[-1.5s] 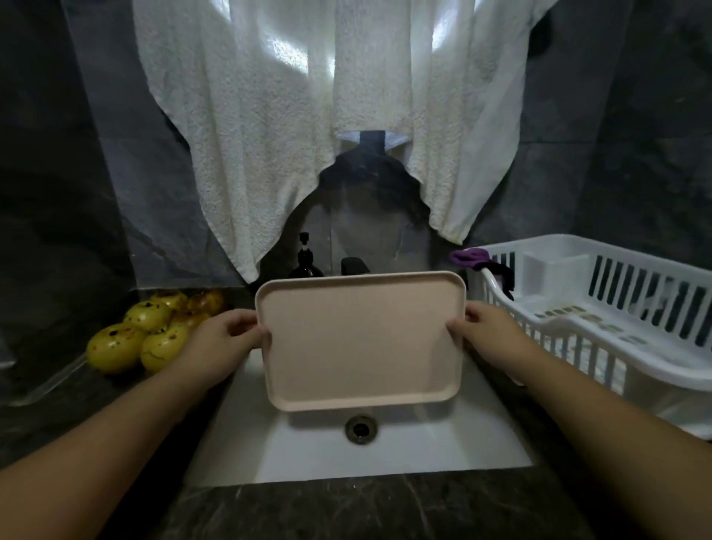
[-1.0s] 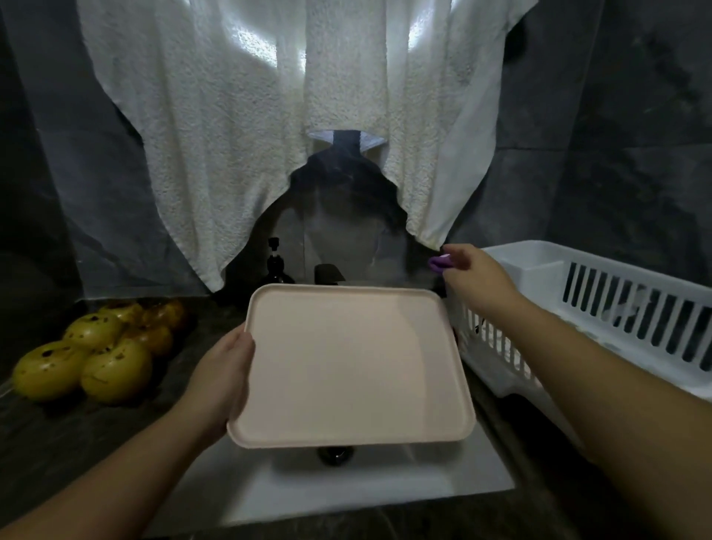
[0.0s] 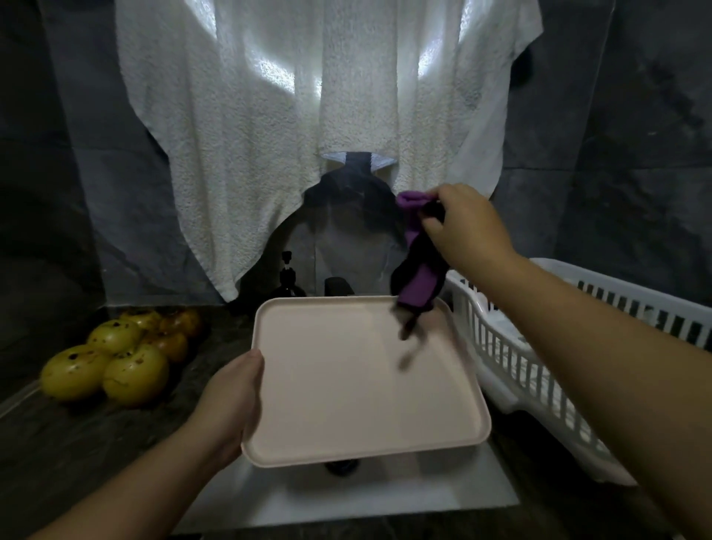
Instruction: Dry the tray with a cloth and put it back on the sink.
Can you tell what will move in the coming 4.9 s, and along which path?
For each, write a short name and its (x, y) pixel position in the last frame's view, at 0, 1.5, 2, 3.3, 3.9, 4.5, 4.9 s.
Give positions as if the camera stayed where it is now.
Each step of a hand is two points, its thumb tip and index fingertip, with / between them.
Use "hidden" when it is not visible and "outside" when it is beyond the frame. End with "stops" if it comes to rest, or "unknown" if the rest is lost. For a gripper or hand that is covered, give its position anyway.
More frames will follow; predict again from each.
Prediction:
pale pink rectangular tray: (364, 379) (299, 397) (284, 379) (284, 361) (281, 368) (257, 360) (255, 374)
purple cloth with black trim: (418, 256) (197, 357) (136, 375) (179, 368) (146, 437) (193, 424) (235, 382)
left hand: (258, 352)/(273, 357) (155, 388)/(191, 386) (129, 378)/(171, 388) (139, 354)/(183, 362) (130, 356)/(175, 363) (104, 362)/(149, 373) (101, 365)/(140, 384)
right hand: (423, 212)/(426, 202) (217, 379)/(208, 336) (138, 425)/(139, 360) (195, 402)/(191, 351) (212, 473)/(152, 463) (256, 443)/(210, 440) (275, 427)/(243, 394)

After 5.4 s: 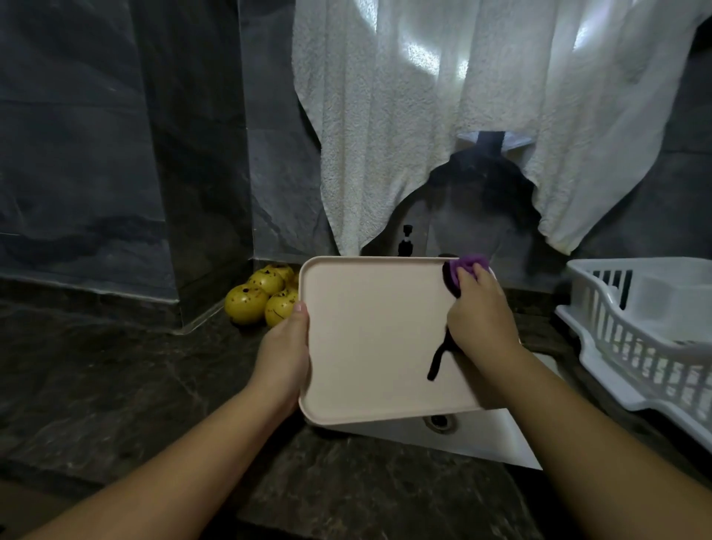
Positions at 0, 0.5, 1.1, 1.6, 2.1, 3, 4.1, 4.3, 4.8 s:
pale pink rectangular tray: (403, 337) (416, 330) (429, 330) (377, 285) (387, 267) (405, 233) (446, 266) (420, 264) (409, 275)
purple cloth with black trim: (465, 275) (369, 307) (399, 277) (412, 301) (420, 275) (493, 205) (375, 211) (358, 251) (380, 245)
left hand: (298, 302)/(321, 326) (305, 296)/(332, 315) (322, 296)/(347, 316) (279, 261)/(302, 281) (302, 259)/(318, 264) (341, 213)/(342, 215) (339, 229)/(365, 248) (316, 230)/(351, 250) (316, 240)/(346, 251)
right hand: (468, 303)/(465, 262) (386, 352)/(364, 316) (404, 306)/(387, 268) (417, 319)/(400, 279) (432, 303)/(414, 272) (485, 204)/(465, 161) (342, 258)/(358, 214) (355, 303)/(351, 261) (351, 288)/(360, 244)

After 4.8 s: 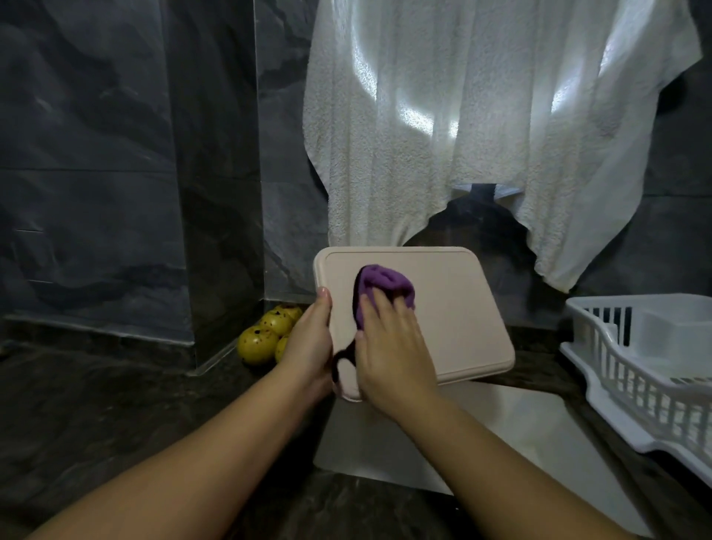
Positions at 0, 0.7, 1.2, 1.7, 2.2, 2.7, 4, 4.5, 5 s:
pale pink rectangular tray: (411, 318) (418, 318) (398, 322) (409, 340) (425, 356) (446, 363) (418, 334) (442, 333) (461, 362)
purple cloth with black trim: (383, 292) (381, 316) (475, 285) (488, 268) (408, 286) (376, 287) (463, 258) (483, 283) (464, 279)
left hand: (324, 288)/(352, 296) (317, 295)/(342, 309) (306, 300)/(326, 306) (309, 313)/(331, 319) (335, 300)/(357, 312) (354, 308)/(373, 329) (377, 265)/(371, 234) (419, 287)/(399, 272) (413, 298)/(398, 296)
right hand: (357, 332)/(365, 290) (380, 371)/(375, 332) (453, 319)/(456, 292) (479, 275)/(484, 256) (416, 264)/(410, 264) (384, 272)/(387, 269) (434, 244)/(453, 252) (455, 283)/(484, 278) (433, 271)/(458, 272)

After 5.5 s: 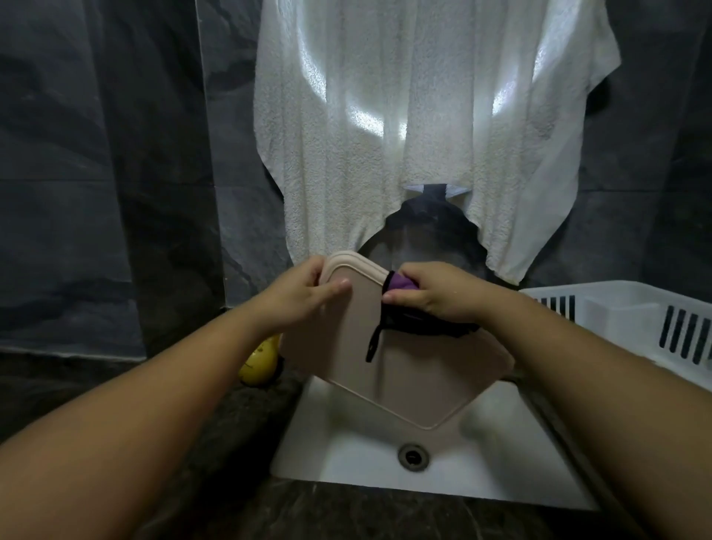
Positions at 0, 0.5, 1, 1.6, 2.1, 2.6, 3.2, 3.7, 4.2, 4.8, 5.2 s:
pale pink rectangular tray: (392, 343) (385, 368) (397, 354) (422, 372) (418, 375) (405, 354) (396, 370) (368, 401) (395, 406) (422, 389) (464, 384)
purple cloth with black trim: (408, 303) (426, 328) (456, 286) (442, 315) (456, 306) (477, 331) (453, 358) (434, 427) (321, 387) (400, 397) (471, 390)
left hand: (348, 279)/(342, 273) (371, 316)/(367, 311) (385, 298)/(376, 301) (392, 304)/(391, 294) (390, 306)/(382, 311) (357, 291)/(355, 297) (314, 343)/(324, 376) (284, 401)/(296, 400) (292, 393)/(310, 383) (325, 373)/(341, 366) (376, 351)/(394, 348)
right hand: (382, 299)/(409, 297) (403, 332)/(421, 322) (425, 283)/(443, 278) (415, 319)/(436, 307) (424, 309)/(439, 297) (444, 332)/(465, 325) (430, 365)/(444, 348) (420, 431)/(428, 414) (303, 416)/(302, 386) (391, 374)/(381, 374) (440, 358)/(441, 332)

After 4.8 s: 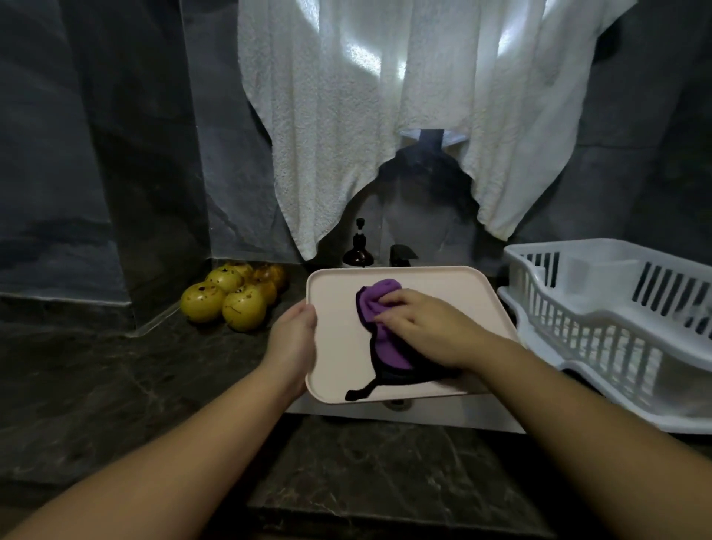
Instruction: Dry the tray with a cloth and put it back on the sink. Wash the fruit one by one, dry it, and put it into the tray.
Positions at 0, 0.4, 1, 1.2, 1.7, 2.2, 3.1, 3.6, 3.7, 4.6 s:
pale pink rectangular tray: (409, 332) (453, 326) (466, 316) (464, 319) (453, 318) (380, 304) (122, 393) (77, 393) (76, 393) (51, 392)
purple cloth with black trim: (389, 334) (457, 332) (543, 292) (550, 300) (546, 307) (534, 299) stops
left hand: (315, 316)/(332, 309) (366, 296)/(384, 294) (380, 292)/(388, 287) (380, 295)/(383, 292) (370, 289)/(372, 282) (292, 282)/(307, 274) (52, 350)/(22, 342) (21, 345)/outside (24, 351)/outside (192, 338)/(186, 301)
right hand: (381, 316)/(371, 317) (429, 303)/(431, 280) (562, 257)/(569, 268) (578, 274)/(587, 286) (541, 308)/(554, 290) (436, 274)/(463, 249) (203, 356)/(230, 357) (170, 358)/(182, 366) (168, 358)/(184, 366) (233, 332)/(234, 295)

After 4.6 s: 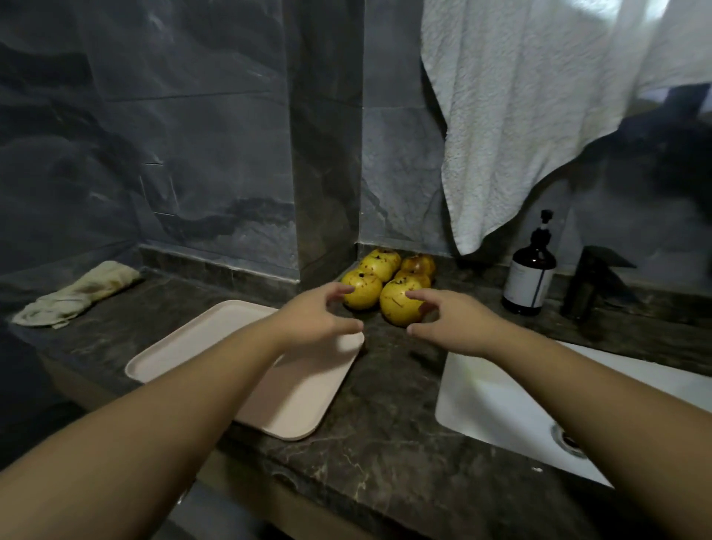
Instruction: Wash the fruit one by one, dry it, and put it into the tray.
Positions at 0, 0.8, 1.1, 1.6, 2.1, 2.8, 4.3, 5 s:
yellow speckled fruit: (402, 301) (407, 296) (417, 303) (434, 300) (513, 309) (587, 351) (605, 335) (601, 336)
left hand: (361, 327)/(353, 288) (402, 320)/(391, 277) (410, 328)/(405, 281) (430, 335)/(419, 285) (514, 323)/(479, 293) (602, 333)/(575, 333) (611, 333)/(582, 319) (603, 333)/(580, 320)
right hand: (403, 328)/(402, 288) (390, 310)/(419, 290) (420, 293)/(436, 283) (419, 309)/(447, 290) (499, 322)/(526, 284) (583, 361)/(605, 310) (609, 282)/(617, 260) (607, 283)/(621, 253)

